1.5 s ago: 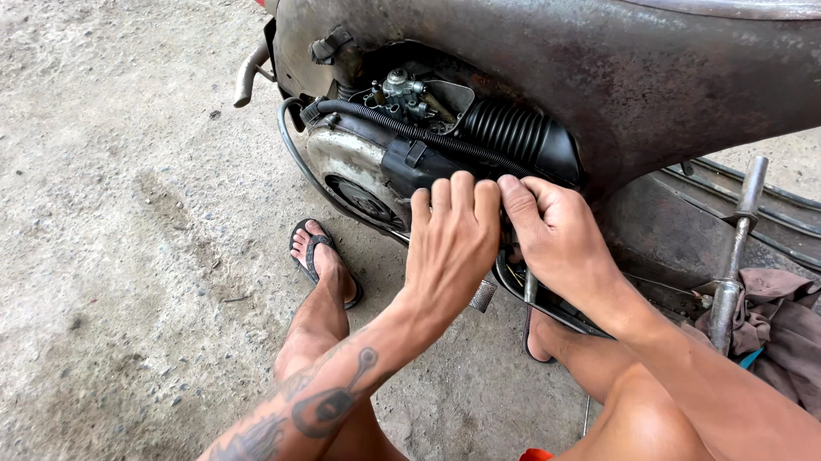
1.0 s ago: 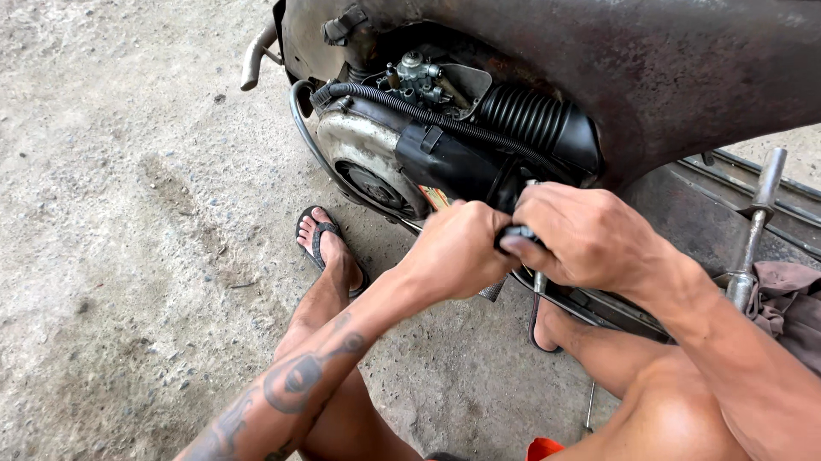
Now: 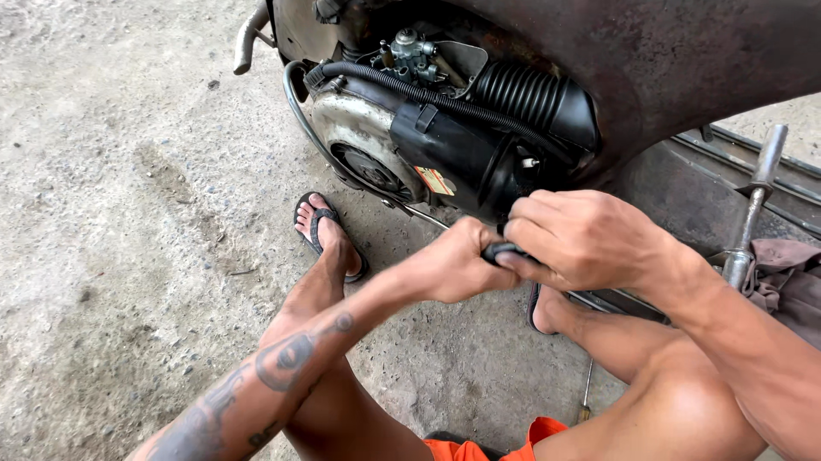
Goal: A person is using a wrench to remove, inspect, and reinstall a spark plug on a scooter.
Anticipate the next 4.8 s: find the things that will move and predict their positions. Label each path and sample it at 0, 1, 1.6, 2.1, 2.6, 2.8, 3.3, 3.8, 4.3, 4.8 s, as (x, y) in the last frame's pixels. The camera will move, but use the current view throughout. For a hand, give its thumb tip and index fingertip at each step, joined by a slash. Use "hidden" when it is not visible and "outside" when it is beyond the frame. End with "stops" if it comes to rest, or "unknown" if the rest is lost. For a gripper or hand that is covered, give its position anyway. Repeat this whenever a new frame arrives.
black L-shaped spark plug cap: (508, 252) (519, 303) (507, 212) (495, 216) (521, 307) (518, 333) (525, 205) (543, 288) (528, 192) (539, 254)
black ignition wire with rubber boot: (490, 252) (503, 305) hidden hidden (511, 311) (513, 308) (520, 300) (528, 291) (499, 205) (505, 264)
left hand: (516, 275)/(493, 284) (531, 337)/(506, 339) (493, 217)/(480, 215) (494, 216)/(484, 218) (545, 331)/(523, 341) (533, 383)/(559, 377) (498, 214)/(487, 208) (568, 314)/(536, 323) (512, 222)/(489, 206) (532, 282)/(520, 293)
right hand: (500, 255)/(521, 235) (518, 312)/(527, 280) (510, 182)/(516, 216) (498, 181)/(510, 234) (526, 309)/(546, 290) (537, 335)/(556, 311) (502, 181)/(517, 223) (538, 278)/(548, 273) (514, 180)/(524, 192) (513, 235)/(554, 258)

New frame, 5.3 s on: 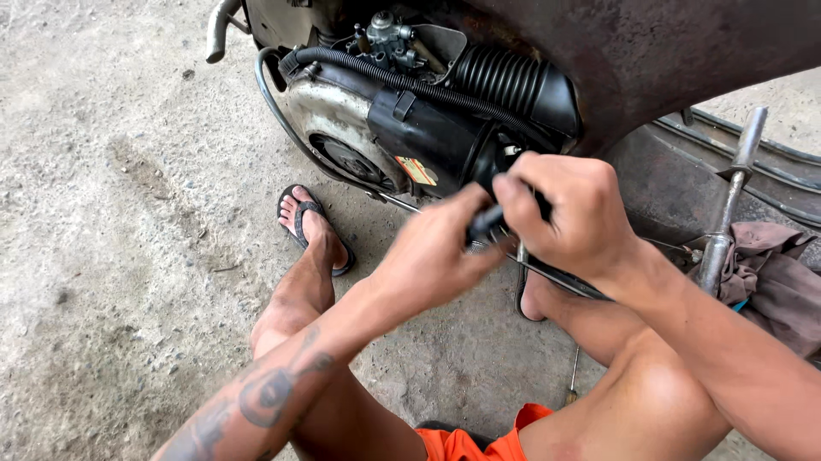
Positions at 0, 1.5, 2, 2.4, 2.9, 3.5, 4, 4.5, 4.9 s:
black L-shaped spark plug cap: (520, 211) (560, 223) (510, 251) (499, 262) (478, 256) (509, 285) (518, 254) (505, 264) (545, 221)
black ignition wire with rubber boot: (481, 228) (500, 263) (447, 192) (430, 150) (440, 159) (442, 153) (396, 129) (408, 141) (369, 150)
left hand: (509, 243)/(485, 224) (484, 267)/(541, 260) (487, 191)/(503, 183) (450, 155)/(475, 126) (478, 165)/(471, 157) (446, 179)/(473, 156) (407, 139)/(410, 130) (429, 154)/(420, 143) (402, 146)/(403, 135)
right hand: (503, 179)/(524, 206) (567, 172)/(551, 185) (489, 215)/(494, 210) (475, 212)/(482, 234) (462, 199)/(456, 211) (481, 211)/(468, 259) (515, 157)/(458, 229) (476, 202)/(459, 213) (542, 135)/(498, 196)

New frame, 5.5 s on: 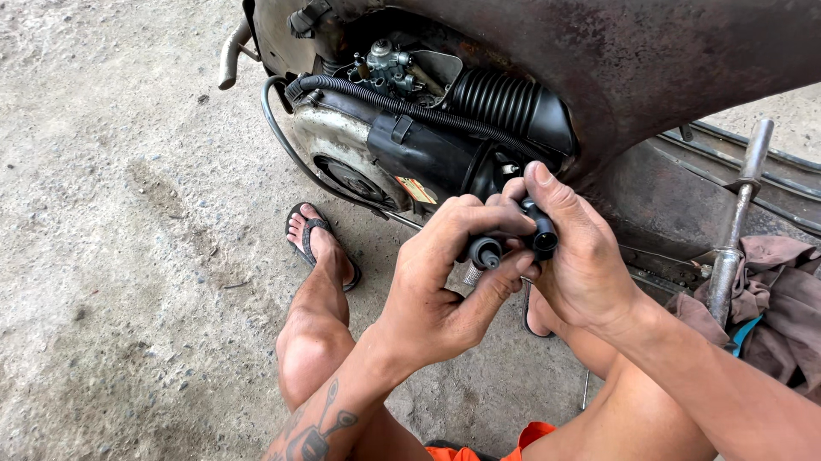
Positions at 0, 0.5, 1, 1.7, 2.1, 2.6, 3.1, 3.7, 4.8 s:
black L-shaped spark plug cap: (540, 228) (540, 230) (538, 232) (540, 224) (534, 210) (533, 201) (538, 207) (532, 200) (517, 203)
black ignition wire with rubber boot: (485, 252) (488, 253) (491, 254) (477, 228) (473, 217) (481, 212) (505, 221) (494, 216) (442, 207)
left hand: (524, 256)/(522, 230) (521, 247)/(525, 233) (516, 245)/(523, 236) (497, 241)/(509, 215) (490, 223)/(492, 199) (479, 224)/(486, 177) (505, 237)/(504, 197) (488, 230)/(486, 198) (453, 215)/(455, 196)
right hand: (539, 166)/(512, 213) (542, 168)/(512, 219) (542, 171)/(509, 221) (563, 162)/(520, 216) (553, 170)/(522, 201) (548, 165)/(534, 195) (550, 156)/(521, 201) (553, 154)/(524, 196) (550, 248)/(517, 192)

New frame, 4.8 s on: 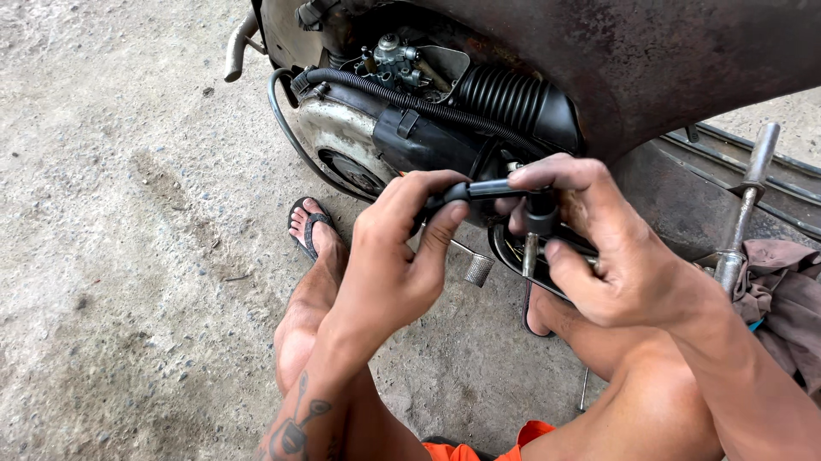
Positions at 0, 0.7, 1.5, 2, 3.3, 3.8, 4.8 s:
black L-shaped spark plug cap: (523, 195) (541, 206) (502, 193) (515, 205) (492, 191) (503, 186) (503, 202)
black ignition wire with rubber boot: (449, 196) (458, 227) (421, 192) (439, 204) (427, 186) (434, 192) (441, 204)
left hand: (460, 204)/(462, 186) (466, 237)/(473, 214) (425, 200)/(431, 181) (443, 212)/(450, 189) (432, 194)/(439, 178) (441, 201)/(448, 179) (448, 216)/(453, 193)
right hand: (555, 240)/(524, 183) (564, 160)/(565, 247) (540, 180)/(521, 156) (503, 223)/(533, 154) (500, 225)/(488, 169) (518, 231)/(535, 112) (496, 225)/(489, 171)

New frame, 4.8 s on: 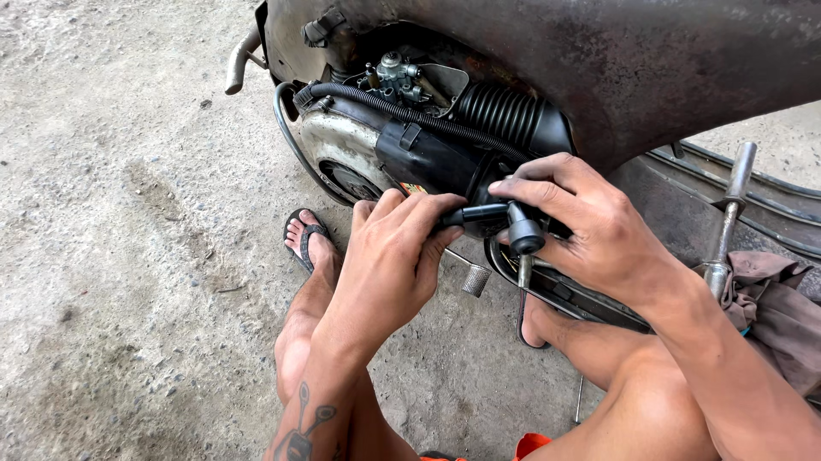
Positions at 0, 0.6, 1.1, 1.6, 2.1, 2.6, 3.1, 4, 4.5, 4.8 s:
black L-shaped spark plug cap: (511, 216) (524, 219) (512, 216) (506, 219) (512, 227) (520, 230) (516, 230) (514, 226) (510, 221) (506, 231)
black ignition wire with rubber boot: (450, 218) (480, 229) (460, 231) (458, 228) (456, 231) (470, 232) (461, 232) (456, 231) (460, 230) (463, 231)
left hand: (457, 229)/(462, 207) (451, 237)/(468, 225) (462, 247)/(463, 219) (421, 237)/(437, 225) (453, 244)/(442, 244) (431, 228)/(451, 216) (434, 238)/(453, 225) (426, 230)/(443, 220) (448, 235)/(451, 221) (423, 222)/(446, 215)
right hand: (503, 238)/(497, 186) (528, 204)/(522, 237) (518, 221)/(507, 192) (513, 230)/(501, 222) (514, 244)/(497, 198) (523, 220)/(517, 249) (510, 251)/(503, 208) (507, 244)/(495, 224) (511, 239)/(507, 181) (507, 241)/(511, 261)

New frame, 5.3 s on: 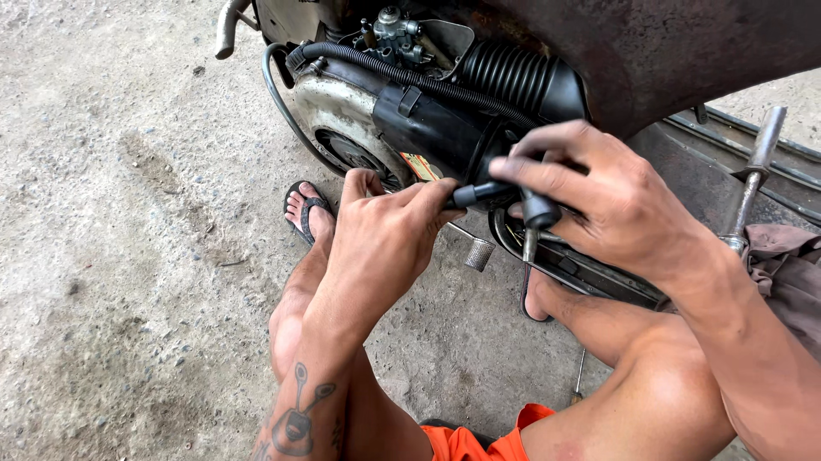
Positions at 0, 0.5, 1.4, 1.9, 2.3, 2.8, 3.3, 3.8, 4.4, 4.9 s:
black L-shaped spark plug cap: (520, 196) (528, 192) (522, 193) (522, 205) (512, 191) (514, 204) (493, 217) (477, 215) (479, 198) (495, 199)
black ignition wire with rubber boot: (462, 196) (482, 204) (461, 197) (472, 212) (461, 203) (463, 202) (454, 219) (437, 204) (436, 191) (449, 195)
left hand: (449, 205)/(453, 188) (442, 201)/(464, 192) (446, 203)/(448, 196) (427, 200)/(450, 190) (455, 214)/(440, 217) (463, 212)/(440, 205) (492, 225)/(440, 229) (450, 132)/(413, 192) (456, 196)/(429, 196) (461, 208)/(449, 169)
right hand: (517, 202)/(496, 164) (537, 161)/(504, 224) (543, 168)/(508, 139) (522, 190)/(511, 233) (510, 200)/(500, 160) (517, 193)/(506, 224) (500, 227)/(493, 200) (480, 231)/(475, 202) (499, 186)/(470, 172) (502, 192)/(486, 168)

